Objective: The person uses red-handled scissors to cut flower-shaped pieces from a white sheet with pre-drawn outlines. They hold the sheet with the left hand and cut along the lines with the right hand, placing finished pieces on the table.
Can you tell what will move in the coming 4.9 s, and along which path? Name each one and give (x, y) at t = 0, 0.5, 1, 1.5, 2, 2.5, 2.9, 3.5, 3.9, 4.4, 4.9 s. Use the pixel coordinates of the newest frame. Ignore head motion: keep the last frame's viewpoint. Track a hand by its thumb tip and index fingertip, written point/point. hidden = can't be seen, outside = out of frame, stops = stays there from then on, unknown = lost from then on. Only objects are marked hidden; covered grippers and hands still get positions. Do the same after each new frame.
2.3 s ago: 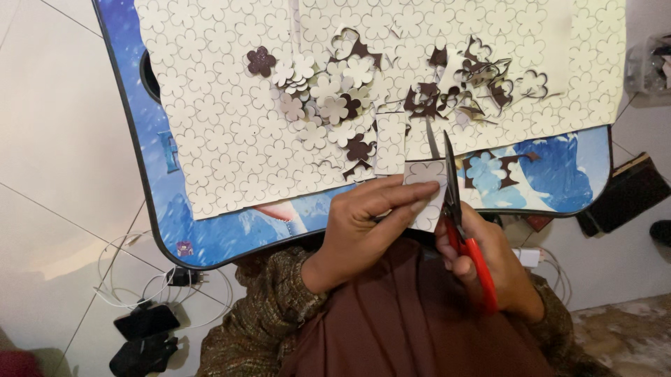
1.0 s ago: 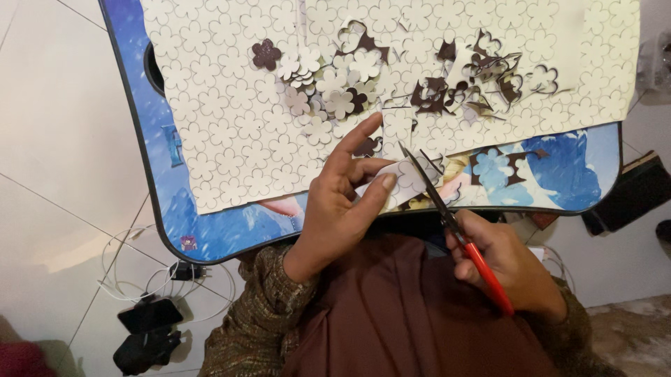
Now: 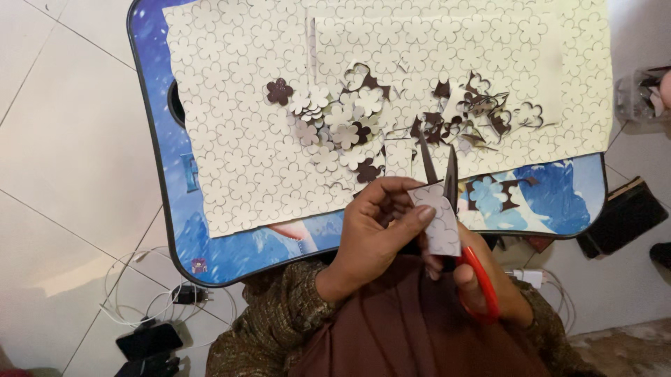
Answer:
red-handled scissors: (456, 228) (456, 218) (456, 225) (454, 233) (447, 240) (446, 233) (453, 236) (454, 238) (452, 238) (448, 239) (455, 239)
small white strip with flower outlines: (437, 219) (444, 217) (435, 229) (429, 230) (409, 227) (400, 201) (407, 207) (405, 205) (398, 199) (393, 186) (407, 198)
left hand: (425, 212)/(421, 188) (427, 215)/(417, 211) (428, 212)/(420, 190) (424, 213)/(417, 187) (409, 207)/(399, 176) (415, 202)/(384, 152) (425, 214)/(399, 161) (424, 213)/(396, 158) (413, 206)/(366, 143) (404, 196)/(343, 135) (425, 212)/(375, 140)
right hand: (474, 276)/(427, 248) (459, 269)/(425, 245) (470, 279)/(422, 235) (476, 278)/(422, 233) (468, 282)/(433, 260) (462, 276)/(429, 255) (469, 279)/(427, 236) (472, 280)/(437, 251) (473, 281)/(439, 256) (464, 282)/(437, 259) (470, 285)/(431, 242)

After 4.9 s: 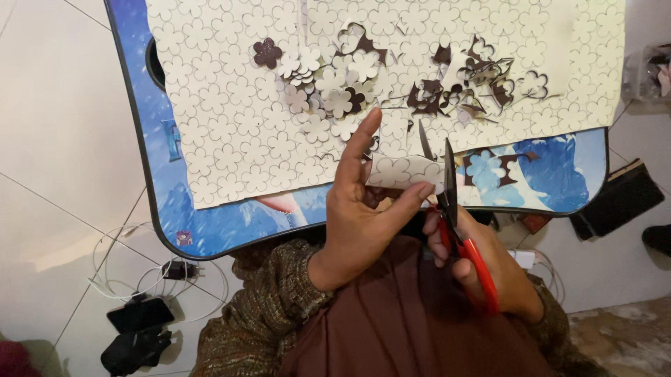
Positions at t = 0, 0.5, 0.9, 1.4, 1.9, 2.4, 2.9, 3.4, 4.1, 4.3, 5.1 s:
small white strip with flower outlines: (404, 174) (401, 164) (405, 157) (406, 183) (429, 186) (422, 189) (425, 204) (411, 198) (396, 186) (405, 182) (411, 172)
left hand: (422, 188)/(372, 112) (416, 185)/(363, 110) (409, 179)/(357, 107) (416, 190)/(384, 121) (436, 198)/(431, 184) (425, 189)/(416, 164) (431, 204)/(428, 180) (421, 197)/(413, 170) (400, 179)/(349, 115) (415, 183)/(339, 114) (434, 175)/(366, 99)
right hand: (465, 263)/(427, 221) (463, 263)/(434, 241) (456, 268)/(436, 244) (469, 263)/(423, 227) (470, 262)/(423, 224) (465, 256)/(422, 226) (474, 266)/(422, 215) (474, 262)/(424, 227) (462, 262)/(427, 242) (463, 258)/(428, 234) (468, 260)/(428, 221)

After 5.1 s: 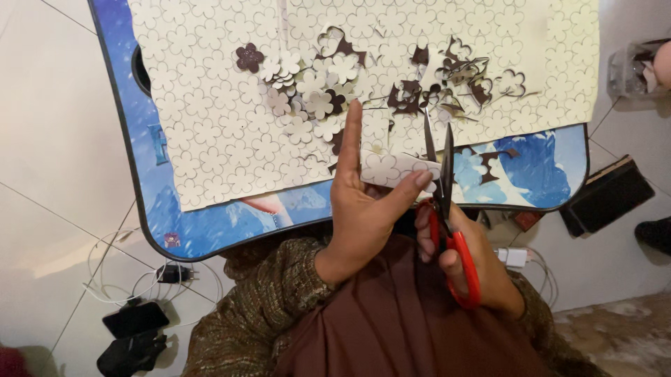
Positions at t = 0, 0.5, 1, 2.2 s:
small white strip with flower outlines: (399, 172) (403, 176) (400, 161) (413, 161)
left hand: (421, 175)/(354, 101) (423, 185)/(354, 103) (409, 176)/(325, 103) (413, 188)/(333, 111)
right hand: (455, 258)/(419, 221) (466, 261)/(423, 217) (461, 260)/(428, 234) (459, 263)/(429, 237)

